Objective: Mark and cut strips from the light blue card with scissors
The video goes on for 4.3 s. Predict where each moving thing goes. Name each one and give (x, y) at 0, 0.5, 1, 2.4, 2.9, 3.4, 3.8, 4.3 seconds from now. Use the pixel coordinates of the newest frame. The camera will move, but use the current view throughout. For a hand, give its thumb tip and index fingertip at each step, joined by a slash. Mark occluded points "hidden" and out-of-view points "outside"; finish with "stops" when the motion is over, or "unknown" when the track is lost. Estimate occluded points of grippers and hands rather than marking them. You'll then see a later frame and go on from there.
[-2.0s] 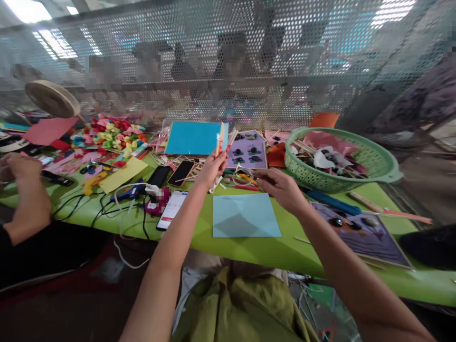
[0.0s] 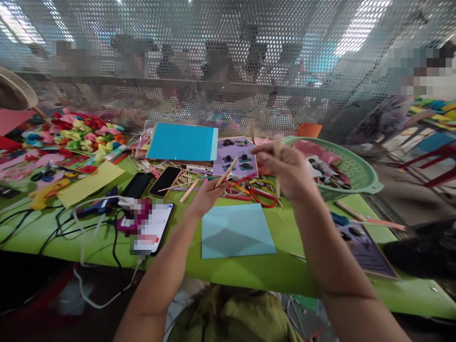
bundle of wooden sticks: (227, 173) (240, 169) (242, 165) (296, 158) (284, 167) (333, 147) (331, 152) (329, 154)
red patterned chopstick: (240, 169) (240, 169) hidden hidden (245, 170) (283, 152) stops
red and clear plastic wrapper: hidden hidden hidden (203, 166) (241, 179) (167, 301) hidden hidden
left hand: (232, 182)/(226, 193) (234, 183)/(230, 194) (232, 178)/(226, 193) (214, 168)/(212, 181) (225, 188)/(222, 194) outside/(141, 311) (204, 251)/(207, 243) (231, 213)/(232, 215)
right hand: (258, 155)/(257, 156) (248, 156)/(250, 164) (230, 167)/(242, 178) (281, 141)/(281, 147) (250, 160)/(252, 169) (317, 136)/(312, 143) (316, 136)/(317, 144) (317, 130)/(316, 141)

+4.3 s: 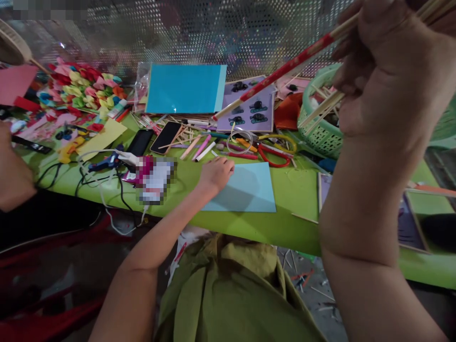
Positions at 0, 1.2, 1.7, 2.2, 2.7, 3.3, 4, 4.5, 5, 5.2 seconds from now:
bundle of wooden sticks: (378, 59) (277, 105) (282, 103) (265, 114) (235, 129) (229, 117) (196, 144) (190, 146) stops
red patterned chopstick: (292, 65) (209, 116) (198, 130) (189, 141) stops
thin wooden stick: hidden hidden hidden hidden hidden hidden (234, 129) (226, 134) (239, 150) (235, 163)
left hand: (229, 171)/(230, 174) (195, 137)/(202, 142) (191, 133)/(192, 128) (251, 145)/(255, 146) unknown
right hand: outside/(359, 32) (241, 83)/(242, 86) (280, 47)/(252, 87) (254, 72)/(238, 106) (219, 120)/(218, 136) (228, 107)/(234, 113) (238, 107)/(244, 107) (229, 118)/(239, 121) (289, 121)/(286, 137) (246, 162)/(242, 161)

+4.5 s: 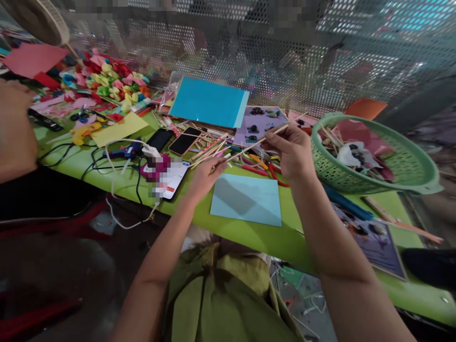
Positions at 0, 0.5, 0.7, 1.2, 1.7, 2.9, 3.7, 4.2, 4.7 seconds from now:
thin wooden stick: (251, 147) (256, 163) (250, 174) (251, 177) (239, 187) (237, 186) (241, 181) stops
left hand: (224, 163)/(228, 163) (227, 172)/(228, 175) (233, 177)/(233, 180) (227, 213)/(234, 202) (225, 208)/(227, 196) (225, 205)/(226, 198) (223, 201)/(225, 193) stops
right hand: (264, 134)/(268, 138) (310, 147)/(304, 159) (264, 174)/(260, 173) (264, 178)/(261, 181) (248, 188)/(243, 189) (247, 187)/(242, 187) (273, 181)/(270, 184) (269, 186)/(266, 190) (267, 184)/(265, 188)

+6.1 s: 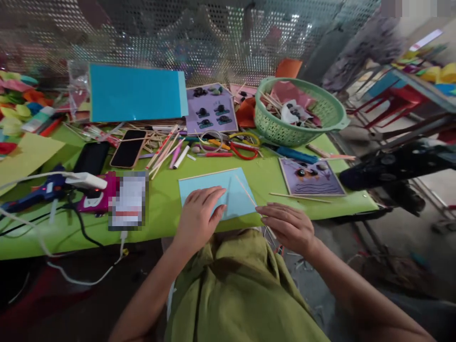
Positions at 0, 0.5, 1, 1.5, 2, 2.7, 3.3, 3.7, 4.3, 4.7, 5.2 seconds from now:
pink marker: (175, 156) (175, 156) (175, 156) (175, 156) (175, 156) (175, 156) (175, 156) (177, 154) (191, 144) (263, 177) (272, 174)
left hand: (222, 204)/(225, 191) (241, 195)/(242, 181) (240, 194)/(243, 179) (240, 194)/(243, 179) (241, 194)/(244, 180) (242, 194)/(244, 181) (183, 159)/(184, 158) (171, 161)/(171, 160) (186, 156)/(186, 156) (245, 186)/(244, 186) (238, 189)/(230, 199)
right hand: (267, 223)/(260, 225) (268, 217)/(264, 219) (266, 217)/(260, 219) (264, 217)/(257, 219) (268, 216)/(258, 217) (269, 215)/(260, 215) (271, 214)/(263, 214) (271, 214)/(264, 215) (271, 206)/(267, 204) (264, 173)/(253, 176) (282, 161)/(270, 172)

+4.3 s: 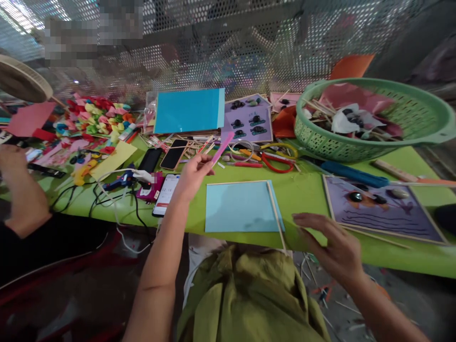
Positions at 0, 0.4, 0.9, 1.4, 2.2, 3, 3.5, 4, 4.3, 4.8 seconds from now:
pink marker: (220, 152) (288, 193) (301, 192) (321, 175) (300, 174) (293, 175) (291, 176) (291, 176) (292, 176) (295, 178)
left hand: (214, 163)/(214, 162) (265, 199)/(265, 199) (258, 200)/(251, 209) (268, 206)/(271, 202) (266, 203)/(267, 202) stops
right hand: (298, 227)/(293, 223) (284, 189)/(276, 190) (312, 179)/(299, 188) (313, 169)/(308, 174) (291, 169)/(288, 176) (283, 172)/(283, 176) (281, 173)/(281, 176) (281, 173)/(281, 178) (281, 174)/(281, 179) (282, 175)/(285, 182)

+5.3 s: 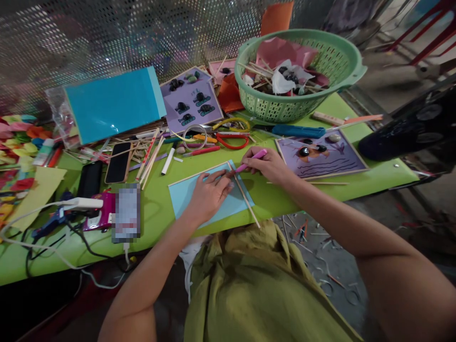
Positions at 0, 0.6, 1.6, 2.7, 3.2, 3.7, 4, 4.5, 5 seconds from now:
pink marker: (250, 161) (257, 171) (271, 193) (274, 193) (257, 176) (239, 176) (237, 176) (149, 159) (154, 167)
left hand: (230, 187)/(231, 185) (231, 186)/(235, 176) (233, 186)/(235, 172) (233, 187)/(236, 177) (225, 184)/(227, 180) (222, 186)/(224, 182) (221, 186)/(223, 182) (148, 173)/(153, 176) (181, 178)/(181, 172)
right hand: (240, 161)/(245, 166) (244, 173)/(251, 178) (259, 195)/(264, 200) (261, 193)/(266, 198) (247, 175)/(251, 176) (228, 177)/(235, 180) (223, 176)/(232, 176) (252, 217)/(256, 211) (268, 209)/(260, 207)

